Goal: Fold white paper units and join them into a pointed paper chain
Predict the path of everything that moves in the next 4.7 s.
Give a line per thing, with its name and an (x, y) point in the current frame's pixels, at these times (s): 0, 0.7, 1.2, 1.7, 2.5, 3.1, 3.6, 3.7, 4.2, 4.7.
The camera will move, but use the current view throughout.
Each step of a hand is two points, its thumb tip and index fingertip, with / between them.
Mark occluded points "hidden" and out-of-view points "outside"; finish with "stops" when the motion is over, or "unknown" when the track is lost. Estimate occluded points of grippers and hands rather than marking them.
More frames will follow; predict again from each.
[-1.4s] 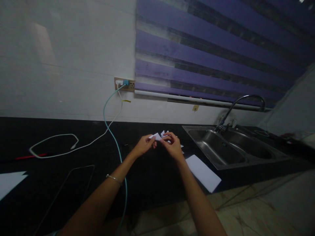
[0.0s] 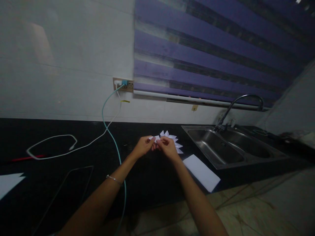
left hand: (156, 137)/(156, 145) (153, 138)/(151, 148) (159, 142)/(157, 146) (157, 141)/(156, 148) (158, 144)/(157, 140) (157, 145)/(158, 141) (156, 143)/(158, 140) (157, 142)/(158, 140) (157, 140)/(157, 137) (157, 139)/(158, 138)
right hand: (157, 141)/(158, 144) (156, 142)/(156, 144) (157, 141)/(156, 148) (152, 149)/(156, 149) (155, 146)/(156, 142) (158, 145)/(156, 141) (159, 144)/(158, 142) (159, 143)/(158, 142) (159, 140)/(156, 138) (160, 142)/(156, 136)

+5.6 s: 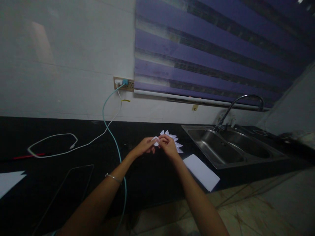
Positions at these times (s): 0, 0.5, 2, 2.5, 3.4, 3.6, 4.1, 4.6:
left hand: (158, 139)/(158, 145) (159, 142)/(160, 149) (157, 138)/(157, 148) (157, 140)/(156, 144) (152, 136)/(151, 141) (151, 134)/(151, 138) (150, 131)/(150, 132) (156, 137)/(153, 135)
right hand: (158, 140)/(159, 140) (158, 140)/(157, 145) (160, 139)/(159, 145) (159, 140)/(159, 147) (161, 140)/(160, 148) (162, 138)/(161, 144) (163, 137)/(164, 139) (164, 137)/(164, 138)

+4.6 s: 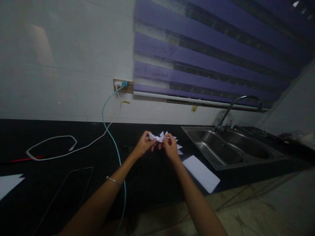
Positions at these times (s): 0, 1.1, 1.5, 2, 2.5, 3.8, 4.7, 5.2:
small folded white paper unit: (156, 138) (156, 138) (154, 140) (156, 141) (155, 142) (155, 144) (155, 145) (154, 147)
left hand: (156, 139)/(153, 137) (156, 139)/(153, 134) (157, 141)/(154, 148) (156, 140)/(153, 150) (154, 138)/(150, 150) (156, 144)/(153, 152) (157, 146)/(157, 150) (151, 140)/(152, 153)
right hand: (163, 138)/(163, 139) (158, 141)/(160, 138) (157, 143)/(158, 139) (157, 143)/(159, 142) (158, 142)/(158, 144) (157, 146)/(156, 145) stops

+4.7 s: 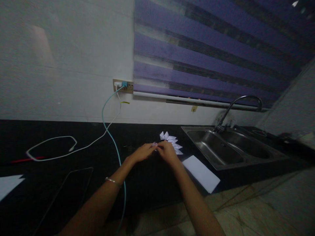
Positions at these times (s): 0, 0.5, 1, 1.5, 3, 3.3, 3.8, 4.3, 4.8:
small folded white paper unit: (155, 146) (154, 148) (170, 158) (174, 149) (179, 148) stops
white paper sheet: (201, 173) (201, 173) (201, 173) (201, 173) (191, 168) (190, 168) (188, 167) (186, 169) (164, 151)
left hand: (157, 146)/(157, 150) (151, 140)/(152, 153) (151, 140)/(152, 152) (152, 140)/(151, 151) (152, 140)/(151, 151) (152, 141)/(152, 151) (152, 141)/(152, 151) (152, 140)/(152, 152) (152, 138)/(157, 144)
right hand: (158, 148)/(156, 147) (158, 148)/(156, 148) (172, 157)/(173, 158) (177, 151)/(177, 153) (196, 172)/(196, 173) (200, 175)/(197, 177) (195, 171)/(198, 174) (195, 169)/(198, 175) (184, 137)/(184, 141)

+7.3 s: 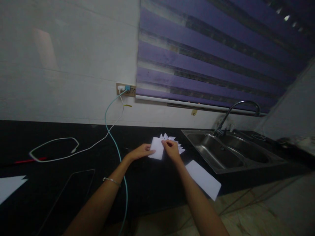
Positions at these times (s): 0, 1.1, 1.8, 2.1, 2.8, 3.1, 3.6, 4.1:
left hand: (156, 152)/(158, 152) (157, 146)/(157, 146) (156, 146)/(157, 145) (155, 146)/(157, 147) (154, 142)/(154, 148) (153, 142)/(153, 150) (157, 147)/(153, 158) (157, 149)/(150, 161)

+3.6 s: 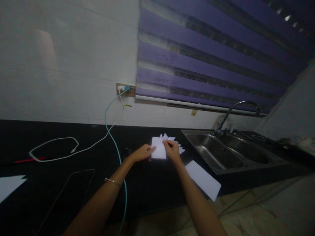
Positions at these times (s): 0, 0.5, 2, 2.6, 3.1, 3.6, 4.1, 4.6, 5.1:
white paper sheet: (158, 148) (159, 147) (155, 147) (155, 146) (155, 144) (155, 144) (153, 151) (154, 153) (157, 153)
left hand: (157, 148)/(153, 158) (157, 149)/(150, 161) (154, 144)/(154, 148) (155, 147)/(155, 148) (155, 146)/(152, 155) (155, 147)/(153, 154) (155, 148)/(154, 151) (156, 149)/(155, 153) (156, 147)/(155, 148)
right hand: (164, 142)/(161, 143) (166, 140)/(164, 142) (161, 144)/(158, 140) (160, 149)/(159, 140) (160, 146)/(158, 144) (159, 147)/(159, 153) (157, 154)/(158, 158) (158, 148)/(161, 155) (160, 146)/(159, 152)

